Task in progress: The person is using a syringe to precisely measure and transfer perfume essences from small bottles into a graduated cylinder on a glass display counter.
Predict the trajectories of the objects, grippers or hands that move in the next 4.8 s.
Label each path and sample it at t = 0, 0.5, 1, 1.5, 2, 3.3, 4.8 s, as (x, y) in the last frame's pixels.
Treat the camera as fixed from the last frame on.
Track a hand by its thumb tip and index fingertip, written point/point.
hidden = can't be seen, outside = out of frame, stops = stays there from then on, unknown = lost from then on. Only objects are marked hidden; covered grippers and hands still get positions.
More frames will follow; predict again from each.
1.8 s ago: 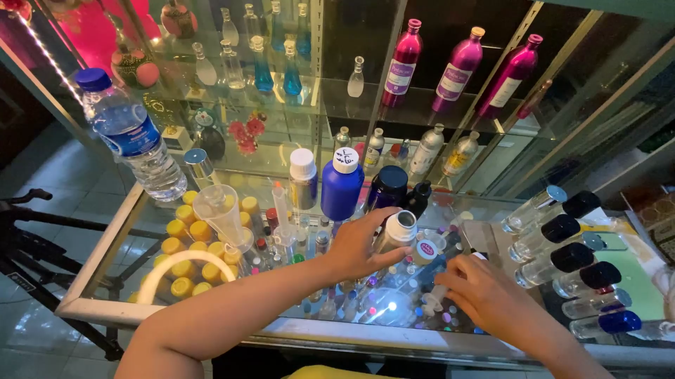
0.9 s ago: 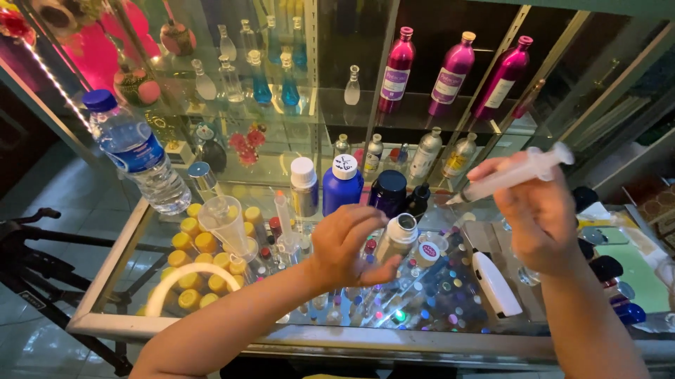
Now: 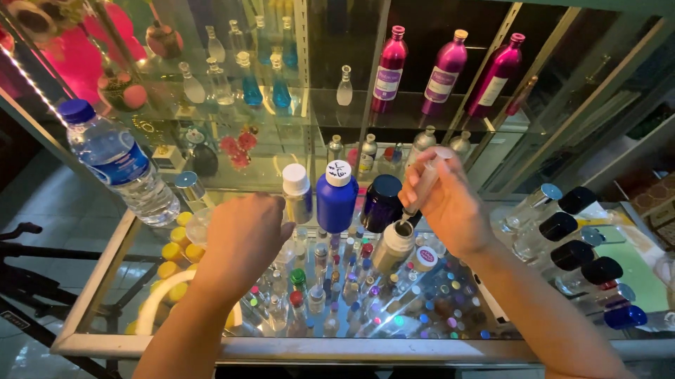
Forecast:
clear plastic syringe: (426, 183) (424, 186) (424, 191) (425, 190) (429, 192) (451, 187) (477, 186)
slim clear graduated cylinder: (325, 245) (351, 249) (364, 249) (358, 247) stops
left hand: (289, 234)/(272, 225) (364, 245)/(356, 235) (382, 246)/(370, 238) (374, 244)/(365, 237) (372, 241)/(364, 238) (369, 239)/(364, 237) (377, 242)/(374, 225)
right hand: (442, 163)/(420, 159) (443, 171)/(415, 169) (442, 179)/(416, 176) (445, 177)/(410, 192) (452, 175)/(419, 201) (486, 171)/(446, 203) (550, 155)/(492, 196)

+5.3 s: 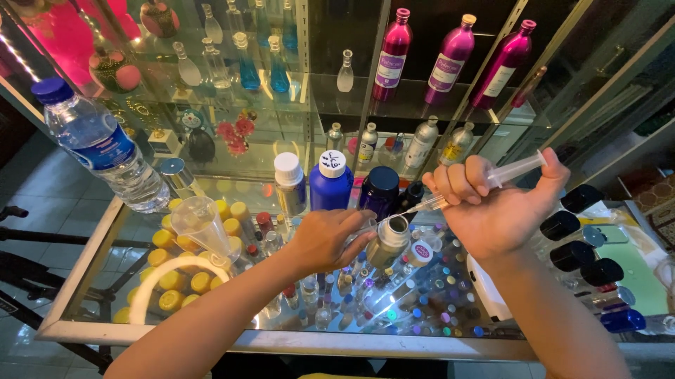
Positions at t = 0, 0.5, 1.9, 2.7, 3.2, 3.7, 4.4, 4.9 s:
right hand: (550, 153)/(490, 196) (546, 152)/(490, 196) (546, 153)/(490, 197) (542, 154)/(490, 196) (539, 154)/(489, 197) (539, 154)/(489, 197) stops

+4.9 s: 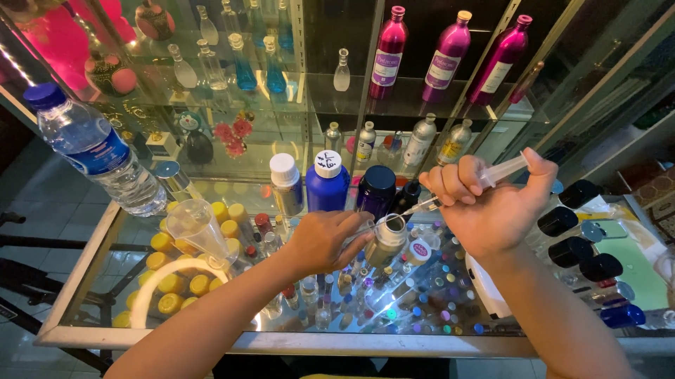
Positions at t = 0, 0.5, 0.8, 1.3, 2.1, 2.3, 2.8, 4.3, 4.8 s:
right hand: (527, 151)/(484, 194) (527, 152)/(484, 194) (527, 153)/(484, 195) (525, 153)/(483, 195) (523, 153)/(482, 195) (522, 154)/(482, 194) (520, 155)/(483, 195) (514, 154)/(481, 194) (510, 155)/(481, 194)

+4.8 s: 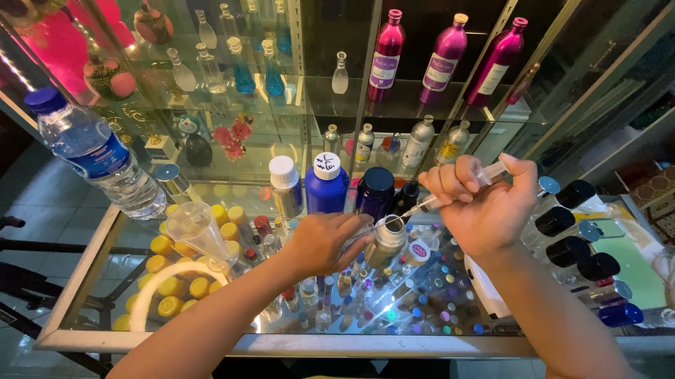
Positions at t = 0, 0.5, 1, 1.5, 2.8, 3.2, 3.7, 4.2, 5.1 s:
clear plastic syringe: (465, 186) (466, 185) (591, 266) (438, 314) (451, 241) (437, 213) (424, 213) stops
slim clear graduated cylinder: (351, 238) (353, 238) (346, 231) (347, 269) (419, 210) (400, 191) (388, 197) stops
clear conical measuring cup: (200, 233) (200, 233) (200, 233) (200, 233) (201, 234) (285, 227) (340, 223) (346, 227) (347, 229)
left hand: (371, 240)/(369, 223) (371, 237)/(370, 222) (364, 228)/(363, 213) (375, 286)/(364, 253) (220, 229)/(189, 190) (300, 249)/(301, 198) (359, 245)/(344, 187) (361, 249)/(343, 189) (361, 251)/(345, 190)
right hand: (507, 156)/(478, 194) (510, 158)/(486, 192) (670, 352)/(625, 315) (389, 309)/(393, 272) (414, 232)/(426, 209) (411, 210)/(416, 184) (413, 204)/(402, 190) stops

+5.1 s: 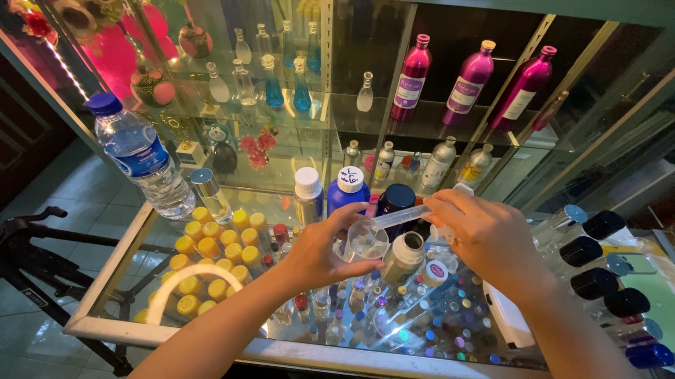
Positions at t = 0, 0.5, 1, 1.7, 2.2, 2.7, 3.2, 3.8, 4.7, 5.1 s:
right hand: (434, 221)/(425, 207) (435, 219)/(425, 209) (438, 222)/(424, 207) (441, 223)/(425, 207) (438, 220)/(425, 206) (438, 219)/(426, 204) (440, 221)/(424, 207) (436, 216)/(421, 202) (441, 208)/(425, 201) (441, 212)/(428, 203)

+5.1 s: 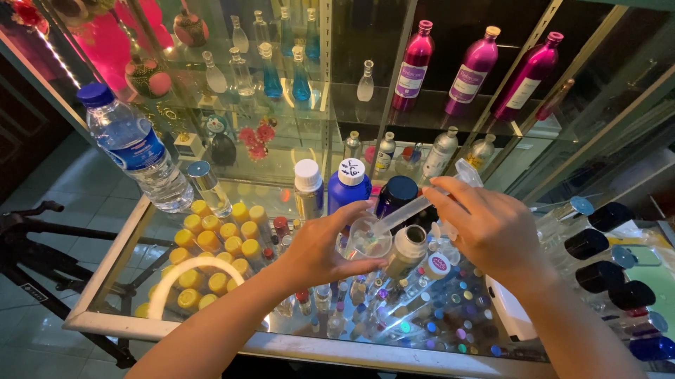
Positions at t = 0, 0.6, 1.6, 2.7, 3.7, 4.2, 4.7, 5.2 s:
clear plastic syringe: (445, 228) (443, 230) (443, 233) (448, 239) (420, 305) (627, 260) (493, 207) (446, 201)
slim clear graduated cylinder: (415, 207) (414, 207) (414, 209) (410, 212) (367, 288) (326, 245) (378, 235) (377, 253)
clear conical measuring cup: (368, 239) (368, 239) (365, 241) (265, 198) (262, 206) stops
left hand: (380, 264)/(371, 202) (379, 264)/(370, 202) (381, 264)/(372, 202) (282, 205)/(270, 164) (373, 320)/(375, 284) (347, 246)/(338, 245) (398, 245)/(387, 229) (394, 258)/(383, 243)
right hand: (445, 205)/(431, 196) (444, 203)/(427, 196) (442, 208)/(426, 200) (428, 210)/(428, 201) (392, 279)/(387, 263) outside/(628, 243) (550, 205)/(490, 180) (469, 188)/(453, 179)

